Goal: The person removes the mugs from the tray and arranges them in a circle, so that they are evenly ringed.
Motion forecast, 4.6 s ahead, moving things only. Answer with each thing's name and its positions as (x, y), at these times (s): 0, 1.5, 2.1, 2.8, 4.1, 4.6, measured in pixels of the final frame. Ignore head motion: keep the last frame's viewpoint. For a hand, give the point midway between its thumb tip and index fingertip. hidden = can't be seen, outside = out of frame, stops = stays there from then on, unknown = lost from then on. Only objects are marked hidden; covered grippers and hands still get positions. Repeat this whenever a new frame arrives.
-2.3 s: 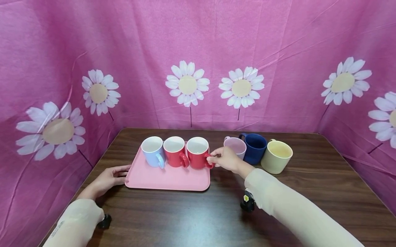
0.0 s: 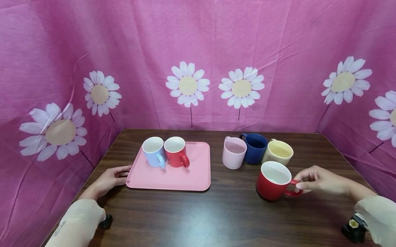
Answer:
red mug with white interior: (273, 180) (285, 176) stops
right hand: (303, 190) (313, 186) (316, 171) (299, 150) (220, 161) (202, 161)

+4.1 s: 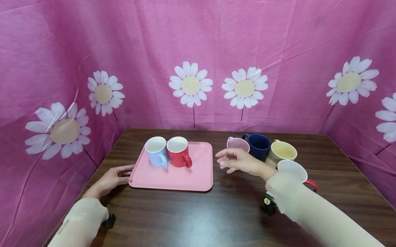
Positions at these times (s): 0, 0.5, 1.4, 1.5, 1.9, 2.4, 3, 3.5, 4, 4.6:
red mug with white interior: (178, 152) (178, 152) (178, 152) (178, 152) (178, 152) (182, 160) (189, 166) (202, 172) (219, 178) (240, 185)
right hand: (223, 161) (204, 161) (189, 159) (188, 160) (189, 163) (197, 168) (208, 173) (223, 181) (242, 188) (266, 198)

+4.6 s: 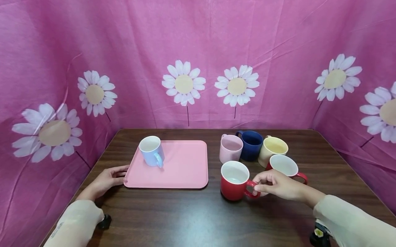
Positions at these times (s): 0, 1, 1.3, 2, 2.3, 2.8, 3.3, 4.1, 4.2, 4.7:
red mug with white interior: (235, 180) (259, 184) (262, 183) stops
right hand: (260, 192) (285, 199) (288, 198) (290, 197) (295, 195) (292, 171) (257, 159) (203, 170) (199, 170) (184, 166)

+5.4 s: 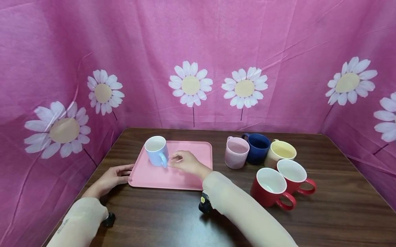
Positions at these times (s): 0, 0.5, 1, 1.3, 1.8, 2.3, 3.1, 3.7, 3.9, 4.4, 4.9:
light blue mug: (157, 151) (156, 150) (156, 151) (158, 154) (162, 163) (166, 168) (198, 171) (221, 173) (225, 174) (234, 174) (238, 174)
right hand: (172, 163) (166, 160) (164, 161) (167, 164) (177, 171) (185, 176) (214, 186) (234, 190) (236, 192) (242, 193) (244, 194)

